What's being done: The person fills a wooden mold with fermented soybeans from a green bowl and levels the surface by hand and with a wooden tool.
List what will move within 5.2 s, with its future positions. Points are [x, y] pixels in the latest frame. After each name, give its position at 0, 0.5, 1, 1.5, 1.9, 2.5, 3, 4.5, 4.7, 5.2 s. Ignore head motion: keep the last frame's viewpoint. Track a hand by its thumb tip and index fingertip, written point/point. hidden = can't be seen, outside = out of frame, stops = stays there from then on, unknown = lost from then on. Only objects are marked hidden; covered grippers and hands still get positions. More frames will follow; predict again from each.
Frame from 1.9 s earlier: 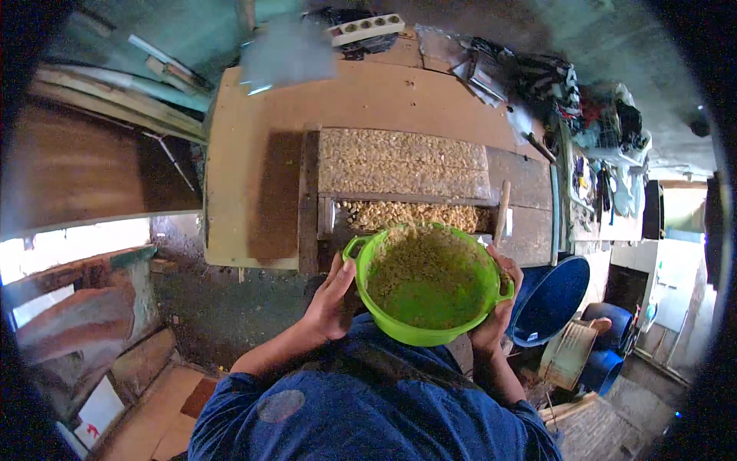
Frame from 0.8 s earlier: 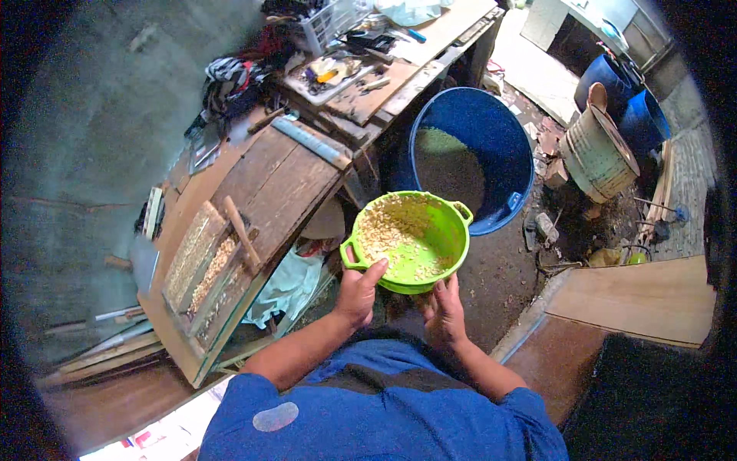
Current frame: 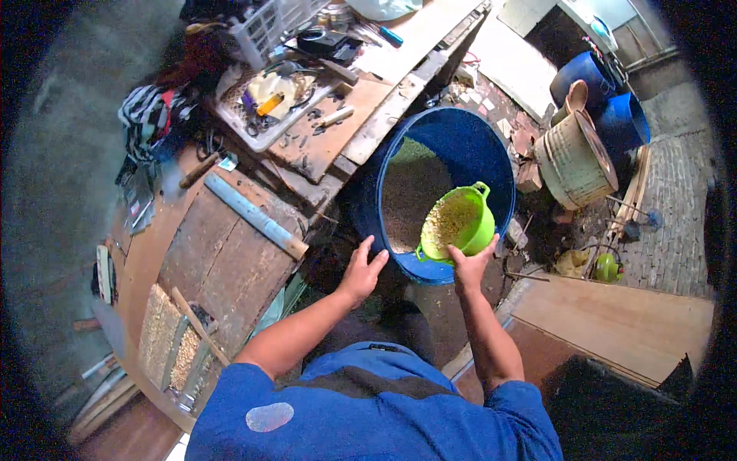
green plastic bowl with two handles: [457, 224] [449, 208] [441, 196] [382, 187] [415, 164] [436, 188] [384, 207] [381, 215] [373, 216] [405, 221]
left hand: [383, 252]/[370, 237] [385, 193]/[359, 172] [383, 186]/[365, 168] stops
right hand: [450, 246]/[499, 233] [440, 242]/[465, 210] [426, 203]/[453, 202] [381, 197]/[387, 202] [398, 168]/[404, 177] [422, 216]/[436, 212] [378, 220]/[400, 204] [387, 227]/[397, 207] [384, 226]/[391, 202] [429, 238]/[432, 216]

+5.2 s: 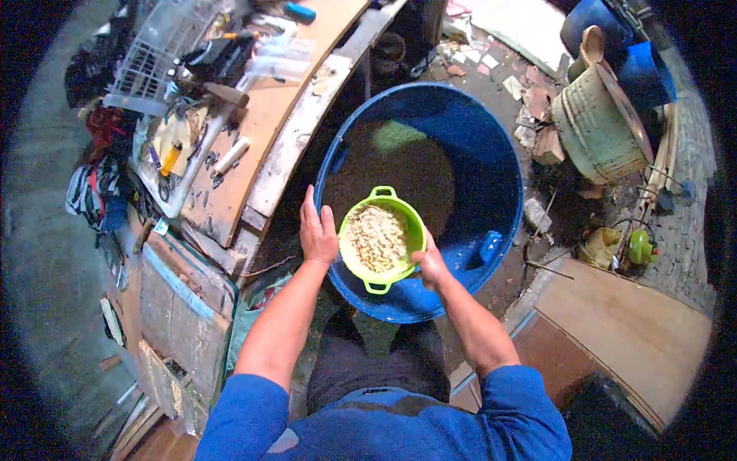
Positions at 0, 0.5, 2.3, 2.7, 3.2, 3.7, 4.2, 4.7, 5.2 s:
green plastic bowl with two handles: [381, 239] [452, 250] [414, 347] [334, 419] [278, 453] outside [218, 450] [207, 446] [209, 438]
left hand: [326, 206]/[308, 186] [400, 309]/[378, 269] [379, 386]/[386, 369] [322, 445]/[296, 414] outside/[276, 457] outside outside/[228, 451] outside/[219, 439] [217, 449]/[220, 433]
right hand: [411, 259]/[418, 226] [449, 297]/[482, 273] [523, 255]/[512, 233] [467, 349]/[468, 338] [415, 358]/[409, 337] outside/[234, 442] outside/[185, 417] [200, 455]/[177, 413] [196, 440]/[183, 416]

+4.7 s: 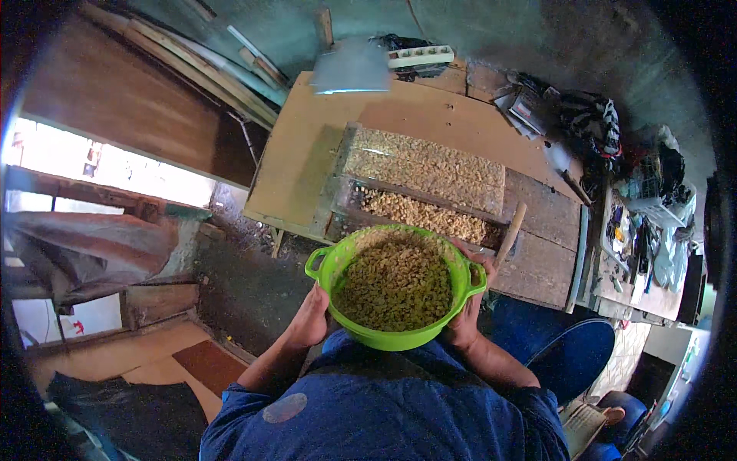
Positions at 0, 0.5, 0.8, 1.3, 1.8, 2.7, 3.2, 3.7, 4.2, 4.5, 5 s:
green plastic bowl with two handles: [395, 287] [377, 271] [371, 264] [374, 263] [402, 268] [457, 277] [448, 275] [412, 265] [377, 258] [371, 256] [335, 249]
left hand: [313, 285]/[343, 269] [308, 263]/[327, 255] [310, 242]/[334, 238] [312, 238]/[335, 236] [344, 237]/[364, 236] [406, 236]/[421, 240] [390, 240]/[408, 241] [352, 227]/[379, 232] [317, 224]/[348, 223] [314, 228]/[341, 227] [298, 272]/[292, 226]
right hand: [447, 313]/[475, 247] [426, 277]/[457, 250] [424, 282]/[453, 243] [427, 269]/[455, 242] [459, 284]/[484, 253] [514, 291]/[529, 269] [505, 286]/[520, 260] [465, 279]/[486, 251] [427, 269]/[457, 235] [415, 279]/[446, 243] [377, 233]/[380, 217]

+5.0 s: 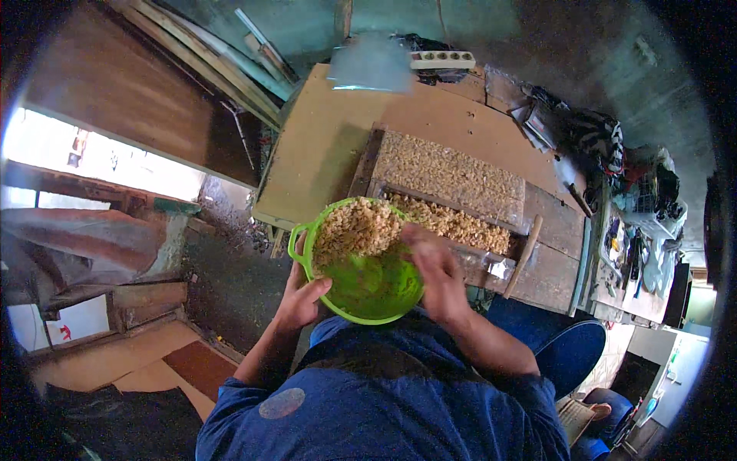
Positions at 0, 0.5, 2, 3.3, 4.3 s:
green plastic bowl with two handles: [366, 260] [345, 271] [322, 271] [324, 265] [320, 264]
left hand: [330, 287]/[316, 234] [306, 296]/[291, 250] [270, 292]/[262, 257] [280, 284]/[271, 235] [270, 281]/[264, 237]
right hand: [419, 247]/[414, 227] [310, 250]/[309, 257] [403, 199]/[404, 188] [310, 268]/[305, 249] [405, 186]/[403, 182]

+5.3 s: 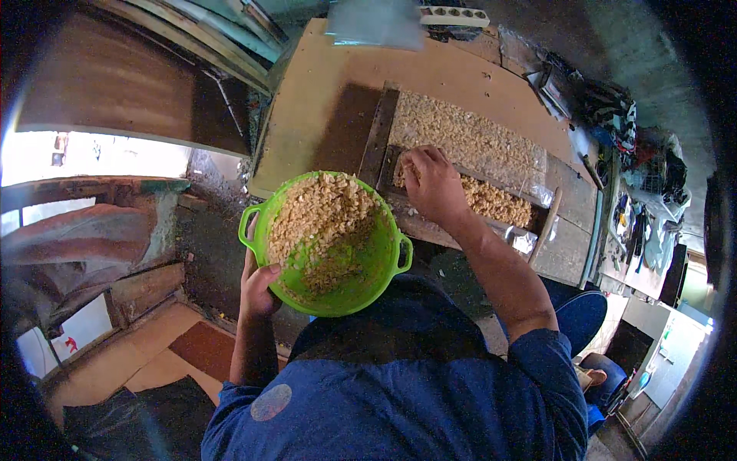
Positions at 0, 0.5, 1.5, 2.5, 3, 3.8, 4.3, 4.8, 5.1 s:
green plastic bowl with two handles: [326, 244] [326, 243] [336, 244] [350, 249] [353, 249] [357, 250] [342, 250] stops
left hand: [272, 270]/[262, 222] [272, 270]/[263, 219] [281, 269]/[271, 213] [296, 274]/[281, 218] [296, 273]/[287, 221] [301, 275]/[289, 220] [288, 276]/[273, 228] [281, 274]/[265, 230] [288, 278]/[269, 229]
right hand: [407, 171]/[405, 161] [410, 182]/[412, 164] [439, 193]/[438, 178] [475, 202]/[475, 188] [493, 213]/[498, 196] [501, 201]/[497, 187] [445, 183]/[435, 164] [415, 188]/[400, 172] [391, 224]/[379, 205]

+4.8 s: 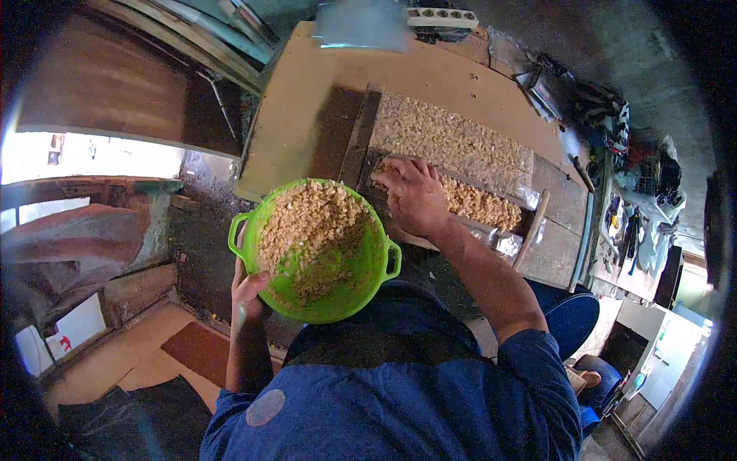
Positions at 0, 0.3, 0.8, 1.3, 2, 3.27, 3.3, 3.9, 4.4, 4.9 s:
green plastic bowl with two handles: [314, 251] [316, 253] [357, 266] [401, 266] [405, 265] [427, 268] stops
left hand: [261, 277]/[247, 233] [268, 281]/[250, 233] [308, 286]/[291, 231] [351, 284]/[344, 225] [358, 286]/[342, 234] [393, 298]/[364, 237] [398, 298]/[369, 237] [403, 301]/[381, 246] [396, 299]/[372, 249] [394, 300]/[368, 249]
right hand: [396, 192]/[381, 175] [370, 228]/[357, 209] [373, 303]/[357, 287] [395, 267]/[381, 257] [512, 200]/[508, 200] [472, 237]/[467, 217] [463, 240]/[458, 218] [417, 256]/[396, 256] [507, 198]/[502, 196] [501, 215]/[500, 200]

